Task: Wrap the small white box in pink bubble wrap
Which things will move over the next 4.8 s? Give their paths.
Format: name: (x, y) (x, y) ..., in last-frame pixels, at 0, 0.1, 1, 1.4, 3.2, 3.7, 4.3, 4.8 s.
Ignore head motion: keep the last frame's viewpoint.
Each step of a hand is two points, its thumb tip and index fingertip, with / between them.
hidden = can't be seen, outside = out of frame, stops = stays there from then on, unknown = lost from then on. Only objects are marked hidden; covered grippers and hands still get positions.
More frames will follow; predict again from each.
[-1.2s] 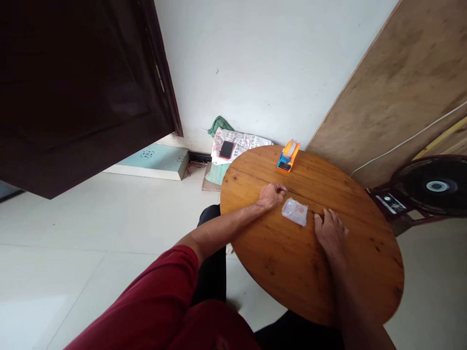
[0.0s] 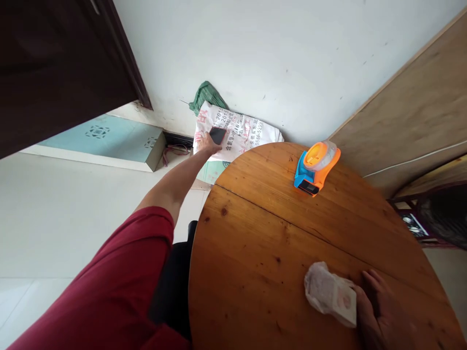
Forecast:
smartphone in red case: (217, 136) (215, 133) outside (313, 281) (316, 299) (318, 301) (315, 296) (329, 292)

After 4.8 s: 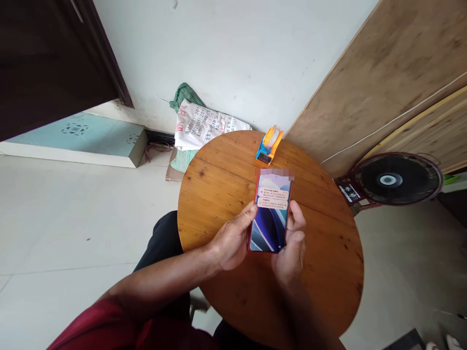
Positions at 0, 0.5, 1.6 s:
smartphone in red case: (271, 211) (210, 167) (209, 130)
left hand: (259, 202)/(271, 198) (183, 159)/(215, 161) unknown
right hand: (298, 230)/(293, 204) (324, 244)/(309, 207) (335, 225)/(325, 209)

